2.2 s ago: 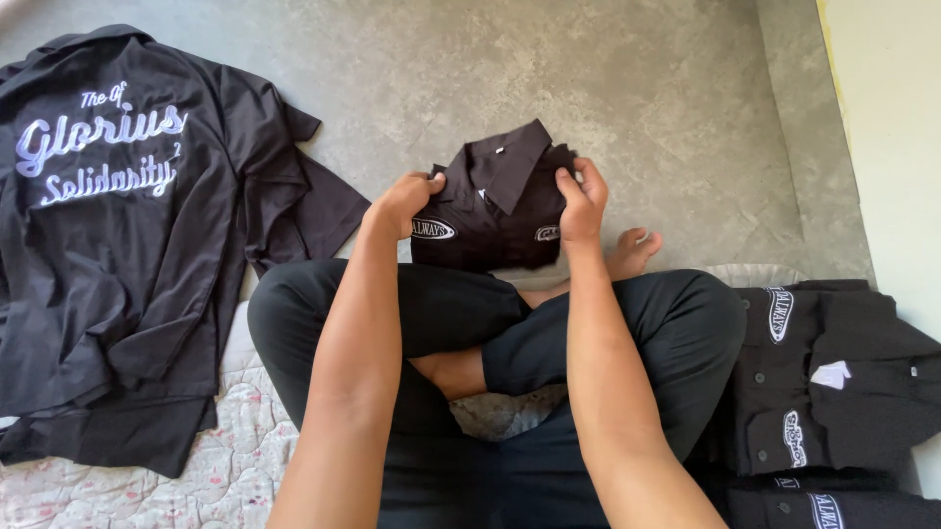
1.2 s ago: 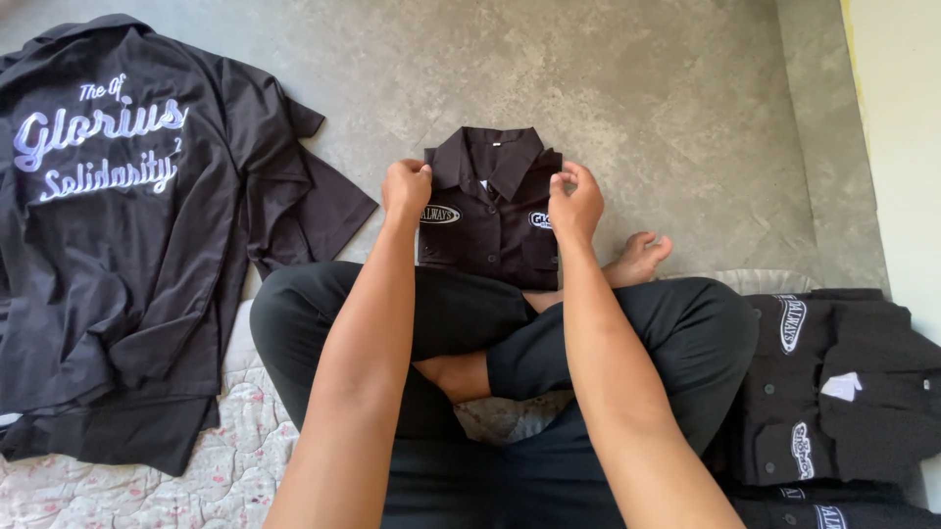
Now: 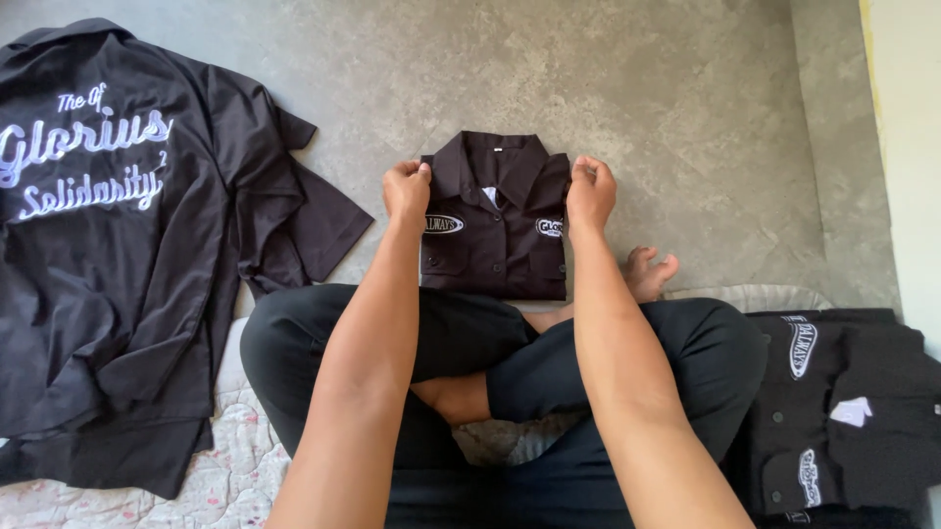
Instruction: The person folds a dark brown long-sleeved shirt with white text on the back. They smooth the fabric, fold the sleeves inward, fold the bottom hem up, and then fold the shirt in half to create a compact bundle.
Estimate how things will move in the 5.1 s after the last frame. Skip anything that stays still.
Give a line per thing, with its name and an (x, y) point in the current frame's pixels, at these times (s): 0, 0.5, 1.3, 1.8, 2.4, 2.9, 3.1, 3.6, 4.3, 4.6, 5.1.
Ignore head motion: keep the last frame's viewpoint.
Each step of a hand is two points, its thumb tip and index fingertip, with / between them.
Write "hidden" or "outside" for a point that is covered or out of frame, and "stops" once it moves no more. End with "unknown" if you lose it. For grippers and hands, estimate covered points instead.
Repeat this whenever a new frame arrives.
left hand: (423, 169)/(422, 169) (424, 196)/(422, 191) (427, 181)/(424, 182) (432, 164)/(426, 159) (425, 171)/(432, 163) (497, 205)/(458, 162) (501, 206)/(457, 162) (500, 209)/(460, 162) (489, 193)/(452, 154) (451, 191)/(428, 172) (490, 238)/(475, 222)
right hand: (582, 161)/(583, 161) (556, 201)/(565, 199) (568, 180)/(579, 174) (562, 164)/(556, 156) (544, 179)/(567, 143) (511, 190)/(542, 163) (528, 180)/(559, 164) (503, 210)/(529, 179) (564, 169)/(572, 154) (531, 206)/(574, 179) (497, 228)/(510, 195)

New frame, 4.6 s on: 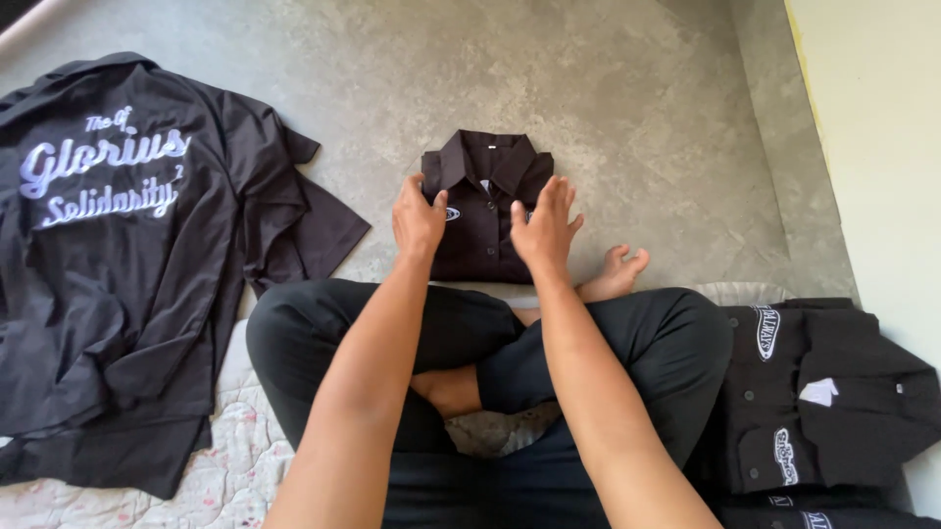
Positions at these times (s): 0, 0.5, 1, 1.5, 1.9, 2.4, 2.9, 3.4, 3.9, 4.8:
left hand: (443, 194)/(422, 178) (479, 238)/(465, 223) (476, 223)/(465, 218) (438, 217)/(416, 223) (423, 199)/(423, 202) (426, 192)/(422, 193) (406, 178)/(416, 192) (413, 178)/(420, 192) (423, 194)/(422, 194) (417, 188)/(421, 189)
right hand: (514, 204)/(553, 181) (484, 224)/(496, 195) (514, 198)/(528, 187) (545, 216)/(549, 214) (540, 207)/(540, 212) (532, 203)/(536, 197) (531, 207)/(537, 200) (527, 210)/(531, 203) (540, 209)/(539, 202) (538, 207)/(537, 201)

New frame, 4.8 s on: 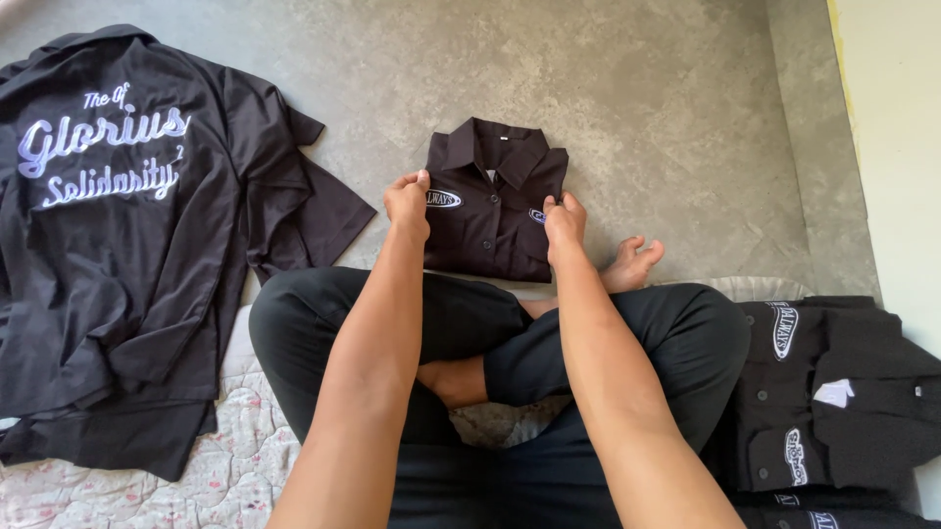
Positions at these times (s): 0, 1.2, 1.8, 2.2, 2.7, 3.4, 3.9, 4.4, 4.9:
folded dark brown collared shirt: (493, 203) (493, 205) (496, 205) (496, 208) (496, 204) (500, 202) (534, 194) (787, 234) outside
left hand: (424, 175)/(427, 176) (419, 172)/(428, 179) (435, 175)/(430, 186) (439, 175)/(432, 180) (432, 160)/(435, 171) (438, 176)/(436, 170) (482, 177)/(480, 150) (746, 178)/(758, 153) outside
right hand: (548, 197)/(547, 191) (548, 173)/(552, 178) (559, 189)/(554, 198) (554, 179)/(552, 184) (564, 177)/(557, 188) (558, 192)/(561, 188) (603, 188)/(607, 184) (882, 275)/(888, 261) outside

